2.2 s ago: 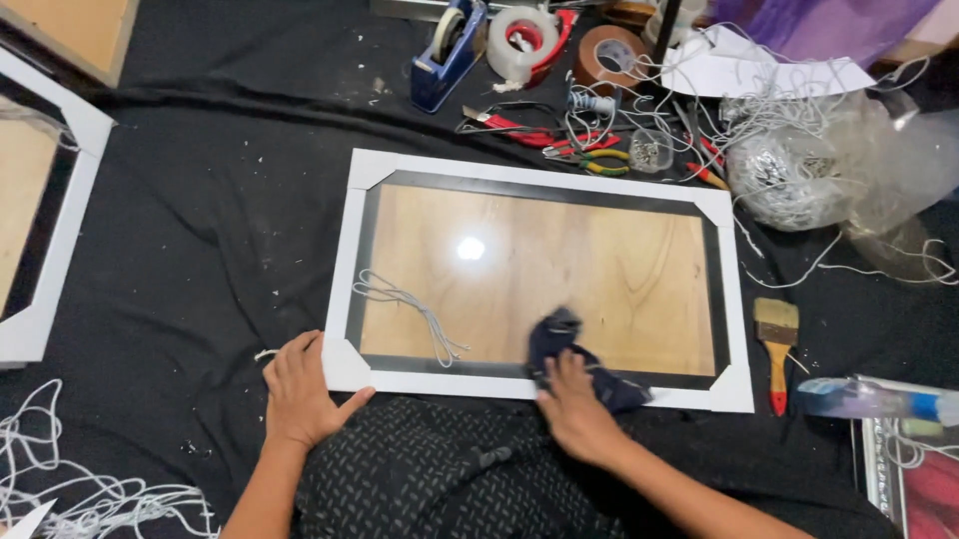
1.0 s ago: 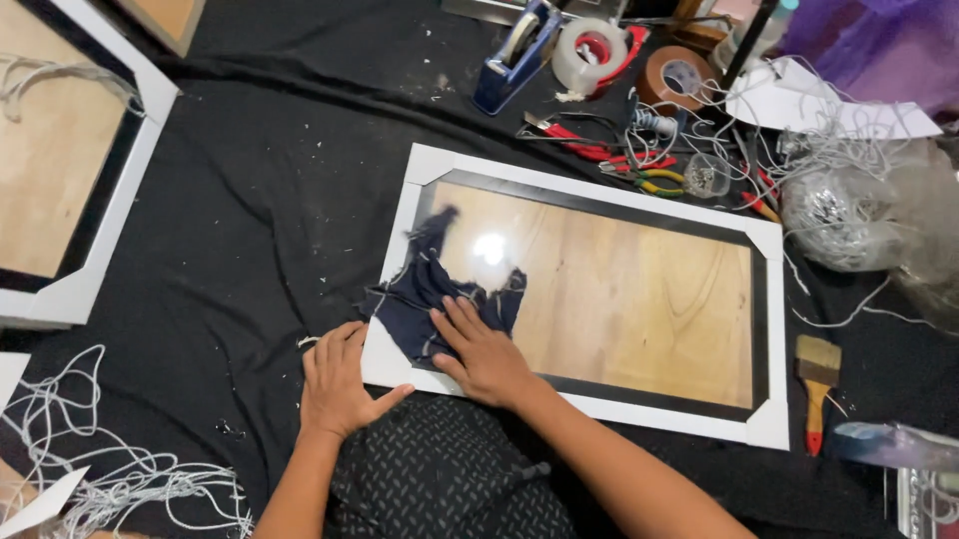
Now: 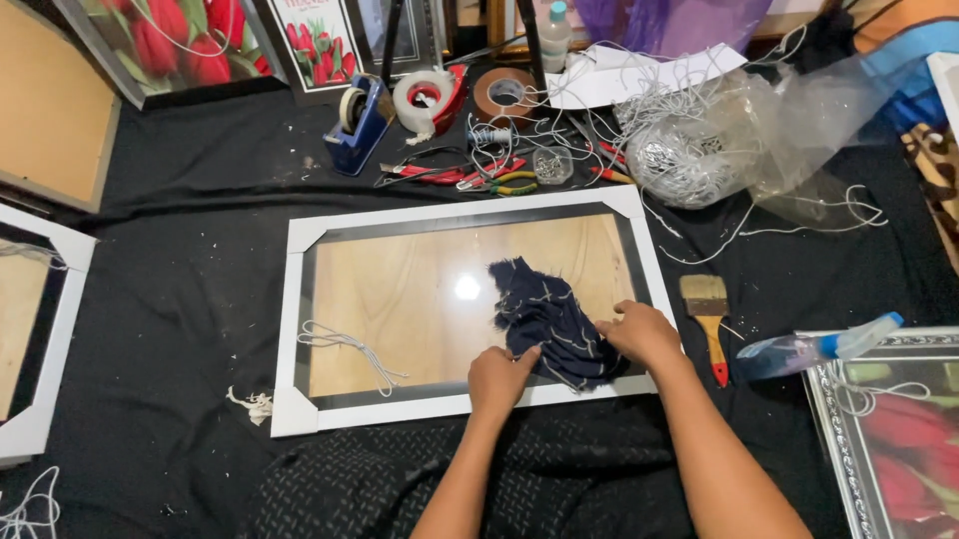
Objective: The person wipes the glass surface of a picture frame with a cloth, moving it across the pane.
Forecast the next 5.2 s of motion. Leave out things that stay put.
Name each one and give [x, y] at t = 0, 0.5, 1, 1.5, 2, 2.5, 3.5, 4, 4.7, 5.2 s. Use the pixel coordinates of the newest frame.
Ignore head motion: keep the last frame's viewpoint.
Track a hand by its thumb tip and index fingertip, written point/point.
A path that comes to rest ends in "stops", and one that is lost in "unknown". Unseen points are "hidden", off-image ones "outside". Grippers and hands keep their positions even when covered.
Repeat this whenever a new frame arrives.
dark navy checked cloth: [551, 322] [530, 324] [487, 353] [477, 332] [467, 330] [460, 332] [583, 349] [362, 333] [587, 258] [601, 292]
left hand: [541, 352]/[515, 366] [517, 350]/[495, 349] [424, 360]/[390, 338] [465, 321]/[433, 308] [473, 321]/[446, 294] [464, 417]/[465, 408] [645, 366]/[644, 331] [394, 322]/[346, 317] [649, 262]/[637, 226] [661, 335]/[662, 303]
right hand: [598, 325]/[619, 311] [553, 341]/[582, 323] [557, 337]/[570, 337] [575, 323]/[575, 302] [533, 382]/[528, 379] [513, 382]/[505, 377] [644, 264]/[636, 262] [648, 257]/[638, 255] [771, 237]/[750, 236] [771, 234]/[752, 233]

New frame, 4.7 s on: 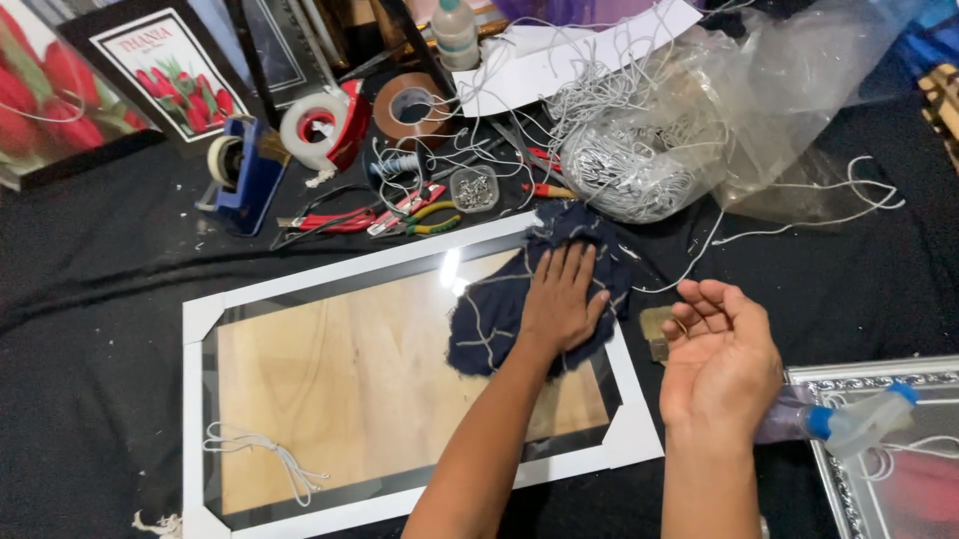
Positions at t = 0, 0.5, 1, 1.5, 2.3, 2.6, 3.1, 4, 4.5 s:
dark navy checked cloth: [536, 293] [558, 332] [550, 411] [535, 460] [432, 490] [282, 480] [310, 453] [224, 361] [223, 379]
left hand: [609, 293]/[592, 247] [629, 383]/[631, 337] [554, 485]/[577, 441] [542, 521]/[541, 463] [450, 528]/[424, 473] [333, 483]/[263, 491] [268, 485]/[276, 480] [236, 380]/[213, 353] [223, 400]/[204, 384]
right hand: [732, 292]/[706, 289] [734, 284]/[711, 282] [736, 314]/[714, 307] [692, 293]/[675, 289] [659, 289]/[645, 289] [654, 279]/[637, 281] [545, 330]/[539, 337] [467, 406]/[490, 364] [466, 399]/[488, 363]

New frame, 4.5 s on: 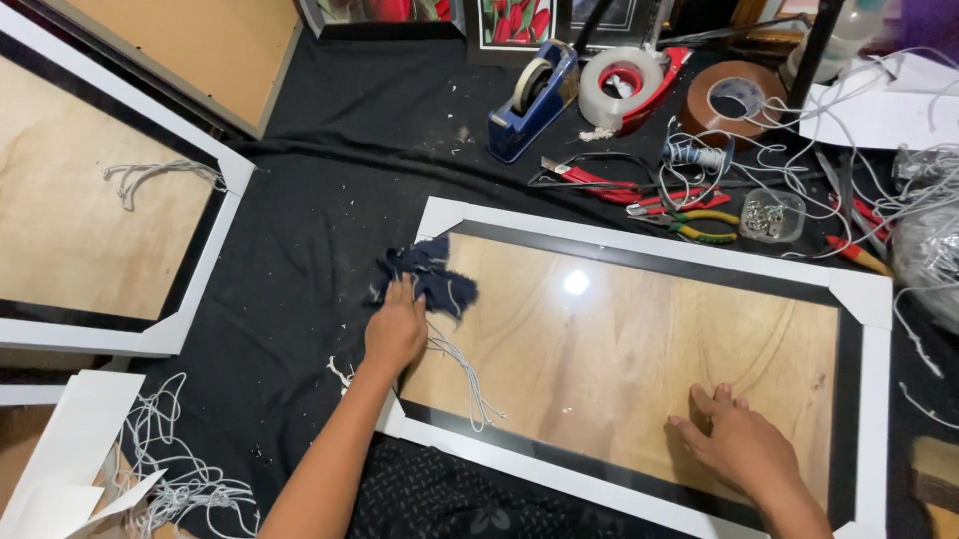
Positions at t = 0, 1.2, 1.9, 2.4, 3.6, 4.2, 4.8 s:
dark navy checked cloth: [424, 280] [566, 233] [815, 336] [756, 423] [747, 465] [447, 363] [404, 273]
left hand: [421, 299]/[405, 276] [591, 271]/[566, 244] [823, 439]/[830, 394] [767, 523]/[758, 469] [406, 453]/[367, 374] [390, 428]/[368, 379] [389, 434]/[370, 387]
right hand: [672, 417]/[694, 389] [718, 409]/[709, 403] outside outside [674, 484]/[733, 453] [447, 447]/[428, 401] [407, 295]/[410, 264]

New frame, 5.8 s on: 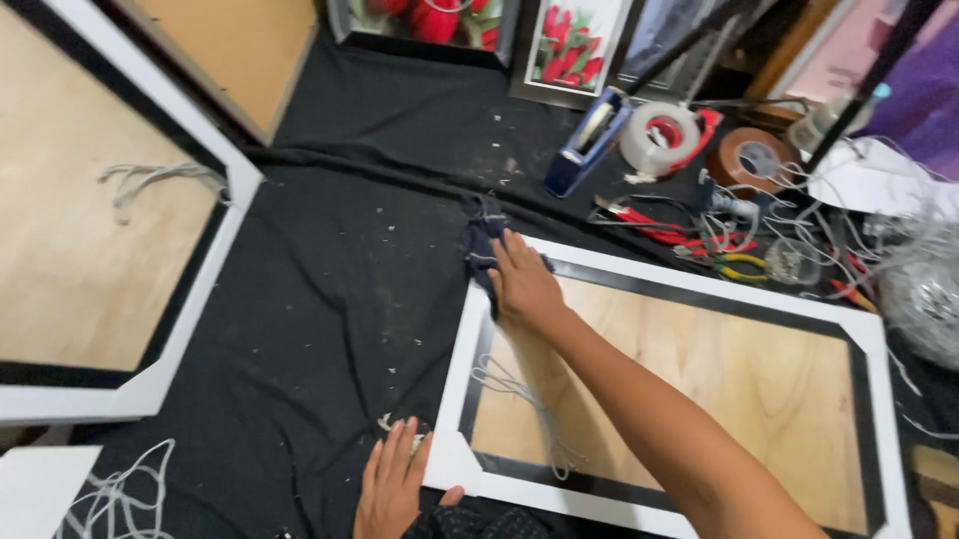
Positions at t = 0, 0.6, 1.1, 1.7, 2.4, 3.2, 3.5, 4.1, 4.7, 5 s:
dark navy checked cloth: [491, 249] [773, 302] [527, 294] [795, 422] [763, 509] [703, 438] [678, 473] [734, 461] [710, 502] [684, 462]
left hand: [463, 490]/[428, 434] [447, 488]/[415, 434] [454, 492]/[420, 437] [443, 475]/[417, 425] [732, 477]/[727, 474] [706, 440]/[692, 421] [698, 441]/[682, 427] [742, 494]/[737, 471] [603, 388]/[613, 379] [579, 367]/[559, 364]
right hand: [489, 271]/[495, 241] [774, 318]/[788, 300] [516, 346]/[518, 310] [785, 472]/[785, 435] [810, 499]/[777, 471] [715, 477]/[721, 431] [725, 477]/[726, 455] [734, 501]/[727, 423] outside [788, 458]/[789, 453]

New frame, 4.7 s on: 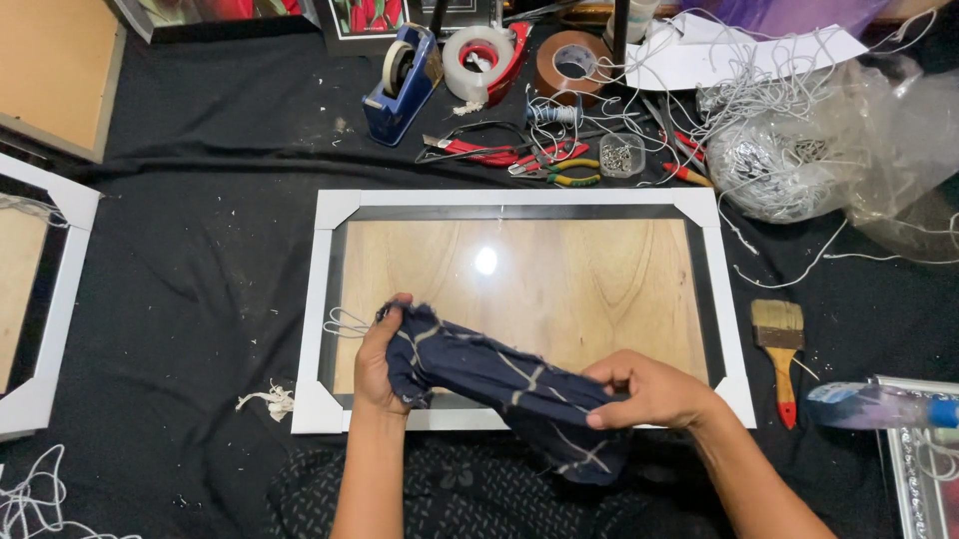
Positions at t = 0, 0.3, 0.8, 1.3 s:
dark navy checked cloth: [506, 386] [514, 360] [538, 323] [647, 357]
left hand: [404, 308]/[415, 298] [392, 294]/[393, 297] [564, 334]/[519, 288] [689, 416]/[670, 357]
right hand: [579, 428]/[584, 420] [615, 338]/[622, 334] [703, 272]/[717, 250] [800, 262]/[799, 253]

